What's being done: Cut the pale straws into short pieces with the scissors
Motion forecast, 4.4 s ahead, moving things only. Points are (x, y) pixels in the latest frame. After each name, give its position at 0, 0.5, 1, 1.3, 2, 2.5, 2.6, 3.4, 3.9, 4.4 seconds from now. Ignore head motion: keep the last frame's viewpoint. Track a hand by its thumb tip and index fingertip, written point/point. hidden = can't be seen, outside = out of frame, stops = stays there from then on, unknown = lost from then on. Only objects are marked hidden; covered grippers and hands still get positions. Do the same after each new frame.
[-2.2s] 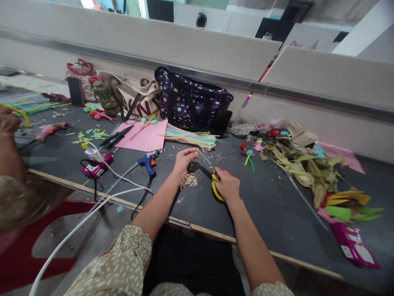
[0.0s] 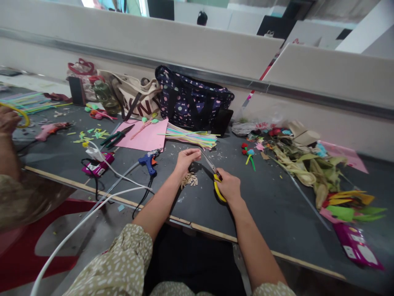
scissors with red and yellow handles: (216, 173) (229, 168) (235, 168) (238, 165) (253, 165) (252, 164) (252, 165) (247, 166) stops
left hand: (201, 153)/(200, 151) (199, 155)/(201, 153) (195, 150)/(196, 151) (198, 163)/(198, 164) (197, 150)/(193, 155) (196, 143)/(194, 146) (191, 135)/(189, 140) (209, 163)/(211, 159) (212, 161)/(212, 161) (215, 172)/(215, 173)
right hand: (218, 177)/(216, 172) (228, 173)/(228, 166) (233, 171)/(236, 165) (234, 169)/(240, 162) (254, 164)/(248, 168) (255, 165)/(248, 165) (256, 165)/(249, 164) (250, 166)/(241, 167) (248, 165)/(237, 170) (247, 165)/(237, 170)

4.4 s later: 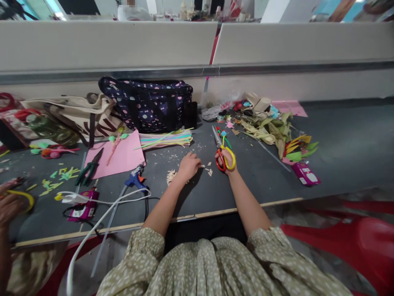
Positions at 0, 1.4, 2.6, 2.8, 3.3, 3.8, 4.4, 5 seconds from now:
scissors with red and yellow handles: (222, 150) (223, 150) (214, 155) (215, 159) (220, 161) (206, 151) (214, 150) (206, 159)
short pale straw piece: (203, 166) (205, 164) (188, 155) (190, 156) (194, 155) (190, 147) (186, 148) (185, 146)
left hand: (201, 165)/(201, 166) (204, 163)/(205, 164) (191, 155)/(189, 153) (190, 156)/(189, 154) (193, 155)/(191, 152) (191, 146)/(189, 144) (187, 149)/(186, 147) (186, 149)/(184, 147)
right hand: (223, 150)/(217, 157) (223, 150)/(217, 157) (213, 160)/(215, 150) (214, 163)/(216, 154) (218, 165)/(220, 155) (205, 156)/(206, 145) (210, 157)/(211, 143) (207, 162)/(203, 152)

